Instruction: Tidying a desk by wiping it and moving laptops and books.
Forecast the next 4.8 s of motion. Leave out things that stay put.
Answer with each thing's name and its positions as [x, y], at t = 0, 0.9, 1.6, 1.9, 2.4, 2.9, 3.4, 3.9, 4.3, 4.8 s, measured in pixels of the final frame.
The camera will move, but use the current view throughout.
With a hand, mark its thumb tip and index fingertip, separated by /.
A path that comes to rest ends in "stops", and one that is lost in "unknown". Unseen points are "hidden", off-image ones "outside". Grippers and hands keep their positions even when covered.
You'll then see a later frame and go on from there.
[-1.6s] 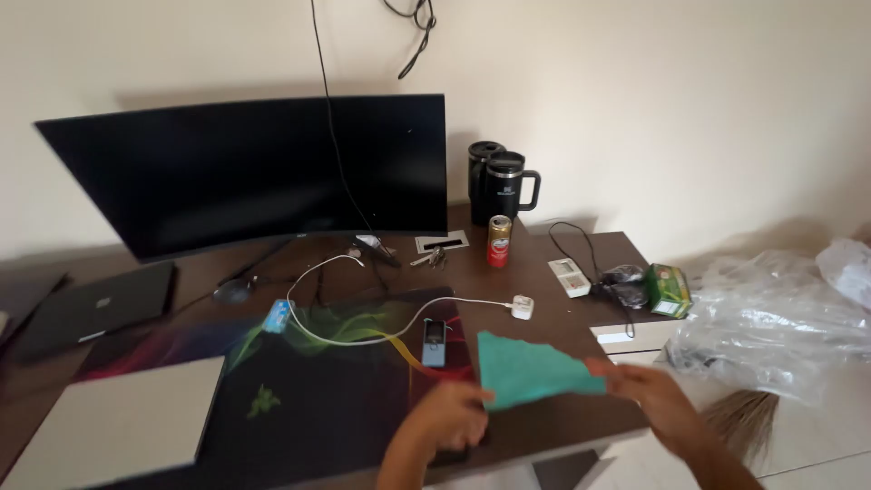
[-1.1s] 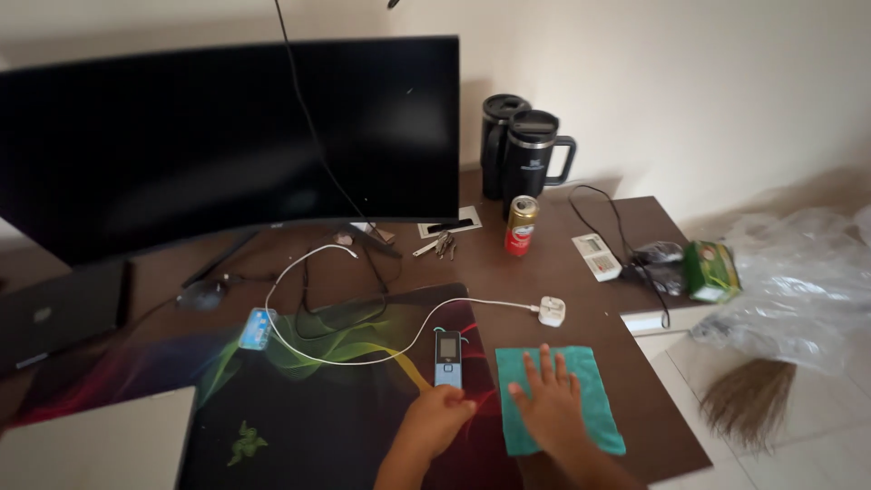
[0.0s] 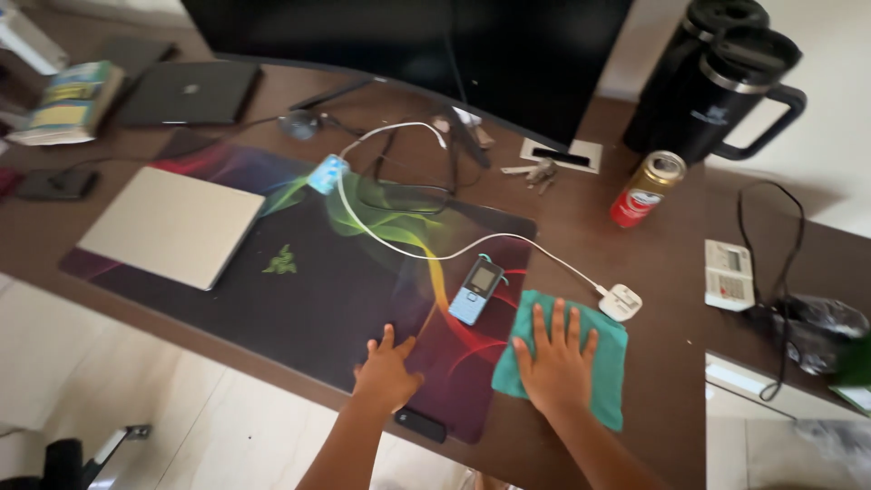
teal cleaning cloth: [563, 359] [646, 399] [472, 292] [448, 265] [448, 265] [448, 265] hidden hidden hidden hidden
silver HP laptop: [173, 226] [173, 226] [173, 226] [173, 226] [173, 226] [235, 230] [259, 244] [253, 252] [256, 247] [249, 248]
left hand: [421, 382]/[412, 337] [27, 380]/[50, 361] [9, 305]/[42, 295] [27, 250]/[61, 249] outside outside/[11, 194] [129, 190]/[134, 212] [100, 164]/[108, 186] [121, 187]/[134, 217] [104, 156]/[124, 205]
right hand: [516, 341]/[539, 306] [627, 412]/[648, 384] [432, 258]/[472, 243] [335, 277]/[349, 266] [298, 241]/[320, 259] [280, 233]/[296, 250] [329, 259]/[345, 275] [363, 306]/[367, 298] [351, 302]/[360, 289] [376, 294]/[384, 289]

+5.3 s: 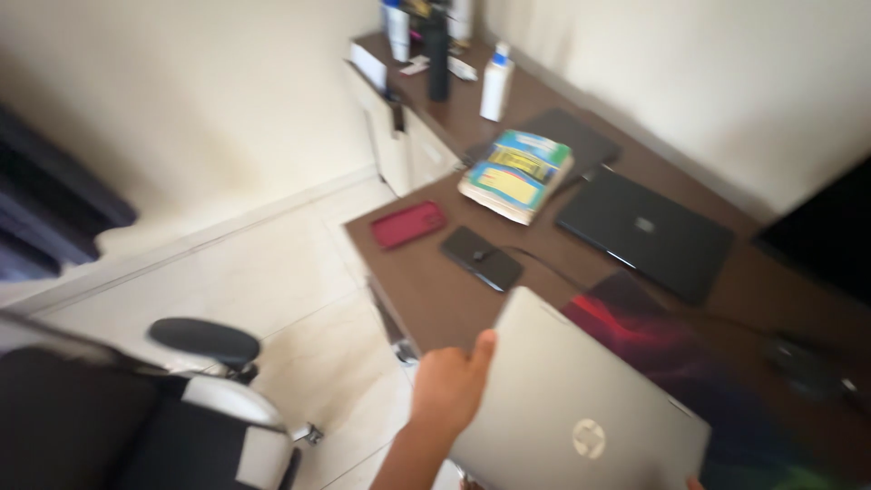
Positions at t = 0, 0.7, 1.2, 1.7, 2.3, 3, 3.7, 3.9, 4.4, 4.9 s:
silver HP laptop: [585, 433] [120, 476] [106, 452] [116, 447] [81, 439] outside stops
black Apple MacBook: [644, 230] [644, 230] [644, 230] [644, 230] [644, 230] [644, 230] [644, 230] [644, 230] [644, 230] [648, 154]
left hand: [491, 335]/[471, 381] outside outside outside outside [92, 331]/[117, 326] [431, 179]/[440, 185] [506, 185]/[509, 194] [563, 154]/[539, 158] [591, 144]/[558, 148]

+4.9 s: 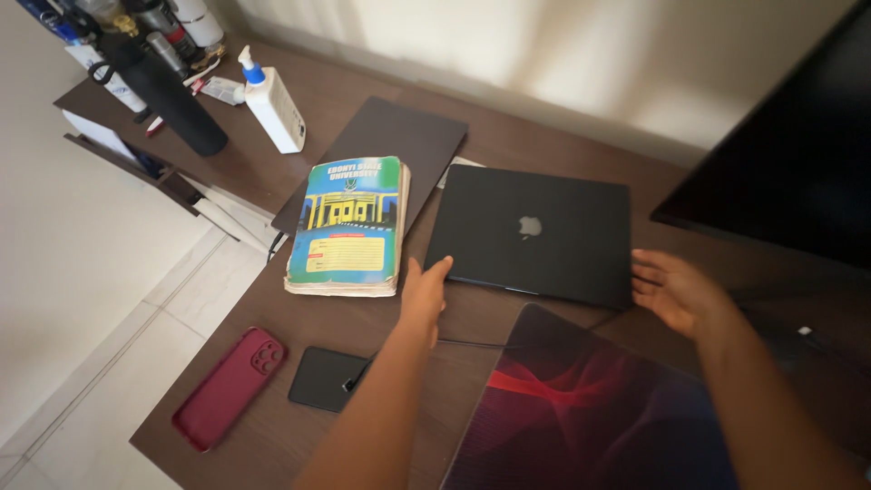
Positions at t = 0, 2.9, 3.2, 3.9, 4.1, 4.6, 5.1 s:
black Apple MacBook: [529, 231] outside outside outside outside hidden hidden
right hand: [641, 253]/[629, 257] outside outside outside outside unknown

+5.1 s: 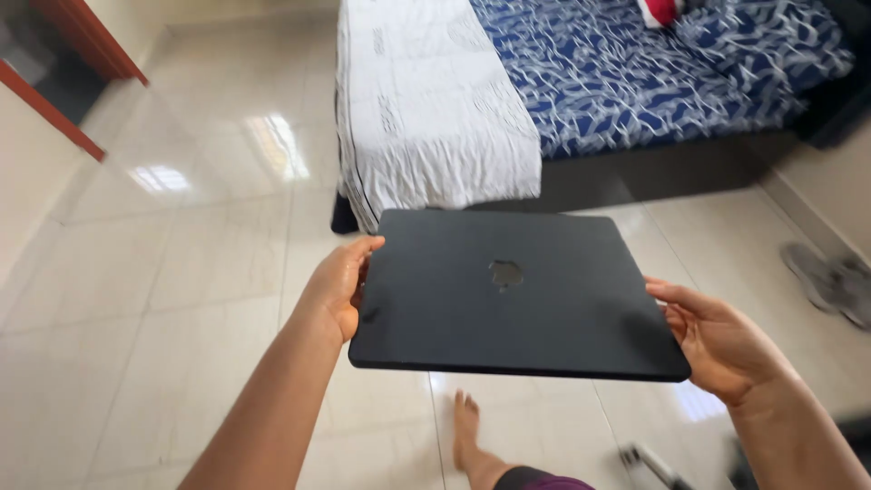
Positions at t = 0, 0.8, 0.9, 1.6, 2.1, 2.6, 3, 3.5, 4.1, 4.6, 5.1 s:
black Apple MacBook: [508, 282] [477, 29] [478, 27] [460, 83] [447, 96] [473, 77] [473, 77] [473, 77] hidden hidden hidden
left hand: [377, 235]/[387, 252] [408, 5]/[415, 18] [418, 0]/[423, 14] [421, 60]/[417, 83] [413, 71]/[397, 95] [447, 15]/[446, 33] outside outside unknown
right hand: [662, 285]/[643, 280] [559, 31]/[547, 45] [550, 32]/[540, 47] [499, 81]/[498, 86] [484, 92]/[490, 102] [508, 96]/[520, 98] [526, 50]/[533, 69] [589, 123]/[601, 145] unknown

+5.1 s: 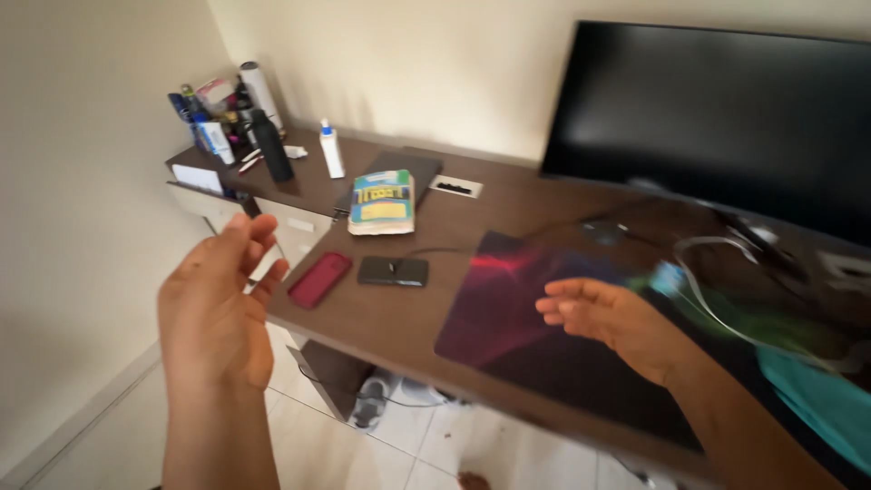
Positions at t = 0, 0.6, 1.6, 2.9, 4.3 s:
green and blue university notebook: [382, 201] [382, 201] [390, 218] [433, 183] [433, 183]
dark grey Dell laptop: [406, 170] [406, 170] [406, 170] [397, 202] [390, 177]
left hand: [234, 224]/[244, 239] [283, 175]/[295, 177] [373, 210]/[377, 223] [372, 221]/[356, 219] [322, 143]/[338, 156]
right hand: [568, 306]/[551, 294] [403, 219]/[406, 220] [407, 228]/[416, 238] [392, 236]/[417, 222] [425, 202]/[418, 208]

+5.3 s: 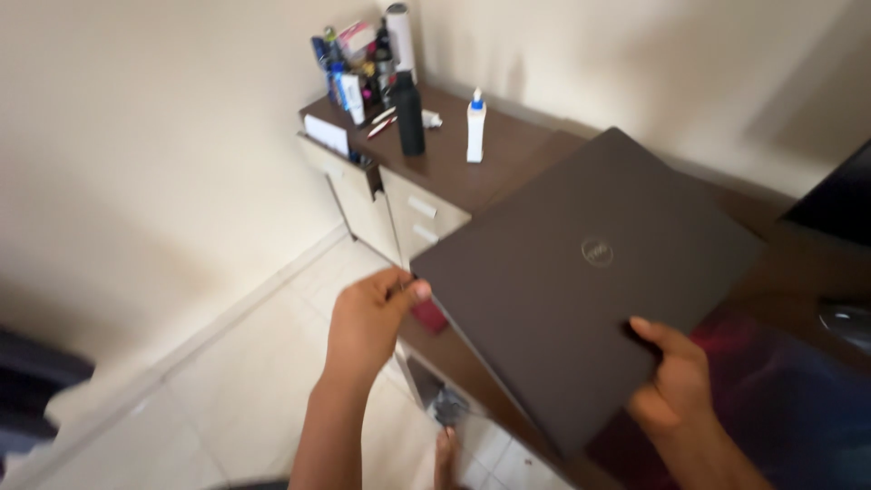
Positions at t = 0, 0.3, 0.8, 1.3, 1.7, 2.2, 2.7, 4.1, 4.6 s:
dark grey Dell laptop: [595, 256] [603, 278] [689, 357] outside outside hidden hidden hidden hidden
black laptop charging cable: hidden [416, 438] outside outside outside outside outside hidden hidden
left hand: [425, 287]/[413, 294] [423, 331]/[415, 337] [298, 488]/[261, 453] outside unknown
right hand: [638, 319]/[620, 301] [659, 350]/[633, 323] [763, 480]/[718, 405] outside unknown

